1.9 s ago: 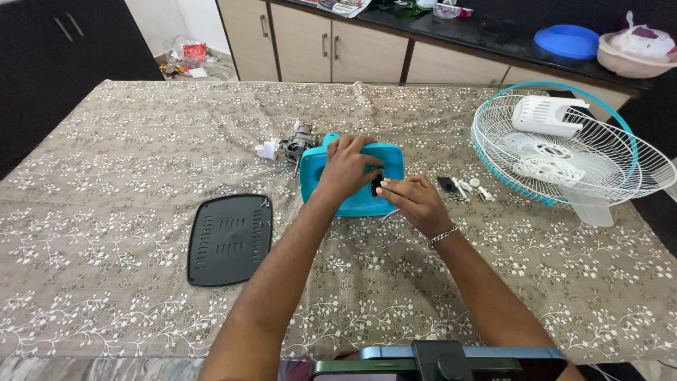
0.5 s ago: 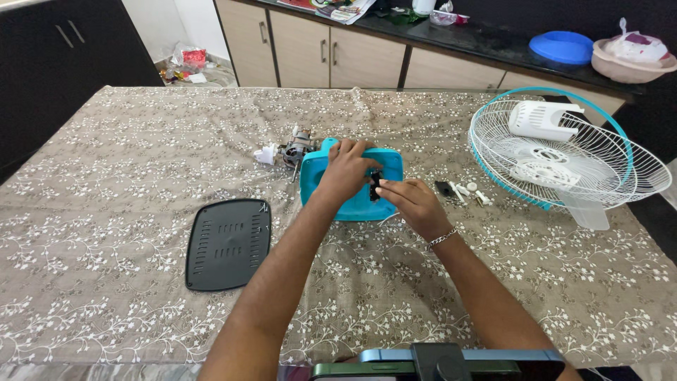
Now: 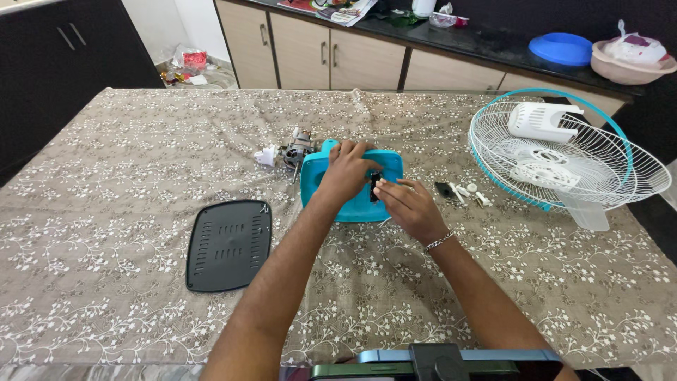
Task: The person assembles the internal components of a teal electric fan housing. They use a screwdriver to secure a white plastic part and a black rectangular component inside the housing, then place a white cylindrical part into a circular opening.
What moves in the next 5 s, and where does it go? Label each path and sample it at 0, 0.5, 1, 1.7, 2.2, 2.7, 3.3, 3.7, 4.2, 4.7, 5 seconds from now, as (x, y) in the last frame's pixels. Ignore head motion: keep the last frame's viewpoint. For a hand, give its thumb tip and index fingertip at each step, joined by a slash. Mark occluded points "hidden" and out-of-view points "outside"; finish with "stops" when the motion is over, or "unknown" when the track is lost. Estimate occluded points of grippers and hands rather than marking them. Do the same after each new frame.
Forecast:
green-handled screwdriver: (388, 184) (393, 194) (392, 195) (390, 187) (390, 190) (389, 201) (338, 242) (336, 246) (363, 223) (392, 219) (398, 219)
left hand: (366, 183)/(379, 171) (367, 182)/(379, 171) (368, 183)/(379, 172) (365, 176)/(380, 170) (365, 174)/(379, 170) (362, 175)/(372, 153) (253, 236)/(253, 228) (265, 237)/(262, 231) (279, 209)/(276, 206) (372, 215)/(370, 211) (382, 222)/(384, 215)
right hand: (385, 202)/(375, 191) (388, 202)/(379, 193) (388, 207)/(379, 198) (390, 194)/(393, 190) (392, 198)/(391, 194) (377, 206)/(384, 195) (325, 249)/(326, 243) (323, 254)/(326, 244) (346, 230)/(348, 230) (381, 218)/(376, 222) (391, 220)/(386, 224)

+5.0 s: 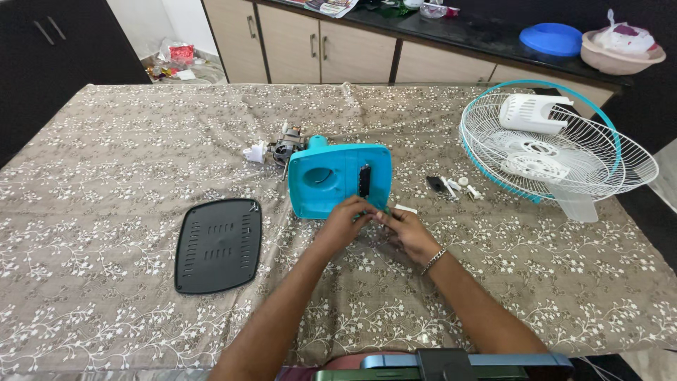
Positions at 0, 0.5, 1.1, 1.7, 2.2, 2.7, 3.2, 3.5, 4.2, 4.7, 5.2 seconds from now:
green-handled screwdriver: (389, 215) (397, 211) (396, 207) (385, 204) (383, 203) (384, 203) (391, 202) (395, 202) (395, 209) (382, 222) (384, 221)
left hand: (373, 218)/(375, 212) (361, 205)/(349, 198) (365, 202)/(349, 199) (362, 208)/(353, 193) (363, 211)/(355, 194) (363, 212)/(357, 196) (369, 207)/(365, 195) stops
right hand: (382, 216)/(377, 220) (382, 215)/(382, 213) (384, 209)/(381, 208) (374, 202)/(374, 202) (372, 200)/(374, 198) (373, 201)/(375, 198) (375, 200)/(382, 202) (385, 198)/(385, 205) (384, 210)/(388, 201) (376, 226)/(377, 217) (381, 229)/(377, 216)

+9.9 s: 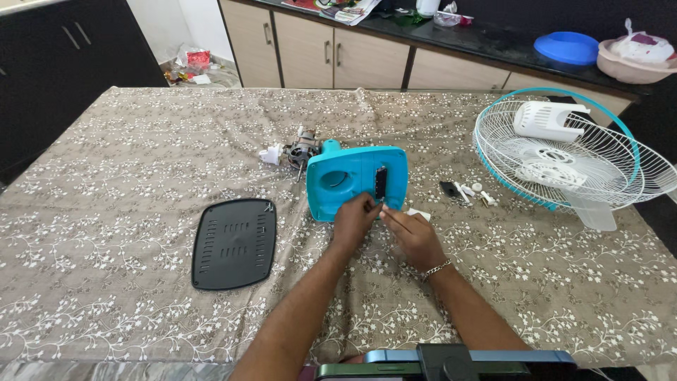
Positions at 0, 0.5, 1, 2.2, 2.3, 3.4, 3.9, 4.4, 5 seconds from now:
green-handled screwdriver: (386, 218) (389, 220) (388, 220) (390, 221) (394, 224) (386, 253) stops
left hand: (383, 206)/(372, 207) (383, 207)/(372, 207) (384, 207)/(374, 211) (382, 209)/(374, 211) (382, 210)/(376, 211) (266, 233)/(256, 223) (283, 222)/(277, 213) (408, 230)/(410, 207) (313, 178)/(294, 169)
right hand: (395, 229)/(383, 211) (394, 232)/(380, 222) (392, 233)/(380, 223) (388, 228)/(389, 220) (385, 227)/(391, 218) (378, 221)/(389, 220) (419, 204)/(420, 202) (407, 215)/(394, 216) (416, 226)/(421, 212)

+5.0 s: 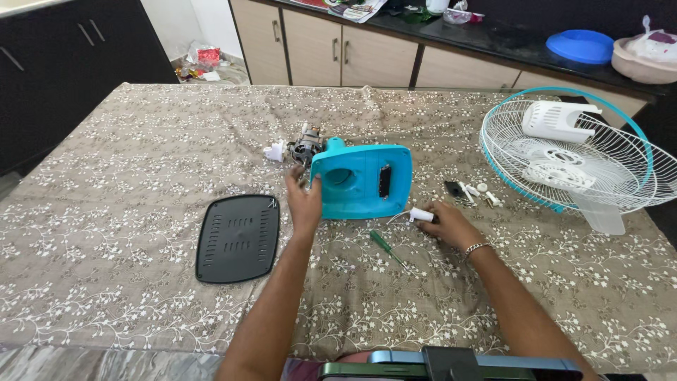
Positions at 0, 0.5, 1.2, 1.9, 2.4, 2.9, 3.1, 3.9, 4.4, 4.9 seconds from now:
white cylindrical capacitor: (422, 215) (425, 193) (369, 190) (359, 188) (361, 187) (364, 186) (363, 181) (362, 184) stops
left hand: (317, 174)/(300, 165) (316, 183)/(302, 178) (361, 195)/(358, 179) (356, 182)/(353, 179) (358, 186)/(352, 183) (361, 187)/(354, 180) (359, 183)/(353, 178) (361, 182)/(358, 171) (359, 184)/(358, 173) (362, 196)/(356, 182)
right hand: (420, 224)/(426, 211) (435, 191)/(424, 199) (377, 190)/(370, 195) (394, 205)/(383, 207) (398, 219)/(384, 224) (392, 220)/(390, 222) (390, 222)/(390, 230) (380, 225)/(383, 224) (369, 188)/(370, 189) (375, 187)/(369, 187)

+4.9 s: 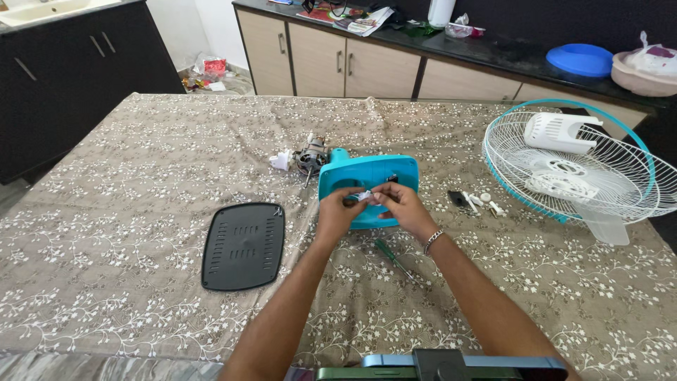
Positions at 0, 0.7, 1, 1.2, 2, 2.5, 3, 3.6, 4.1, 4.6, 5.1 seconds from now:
left hand: (366, 204)/(360, 190) (368, 203)/(350, 185) (369, 202)/(351, 190) (370, 206)/(359, 191) (349, 191)/(354, 157) (355, 192)/(358, 157) (356, 193)/(358, 153) (362, 199)/(364, 175) (364, 195)/(365, 189) stops
right hand: (379, 195)/(373, 195) (378, 196)/(377, 197) (377, 198)/(373, 191) (377, 197)/(373, 192) (367, 193)/(366, 187) (368, 191)/(367, 186) (370, 191)/(368, 186) (371, 190)/(376, 186) (374, 190)/(387, 191) (410, 274)/(411, 264) (385, 257)/(389, 244)

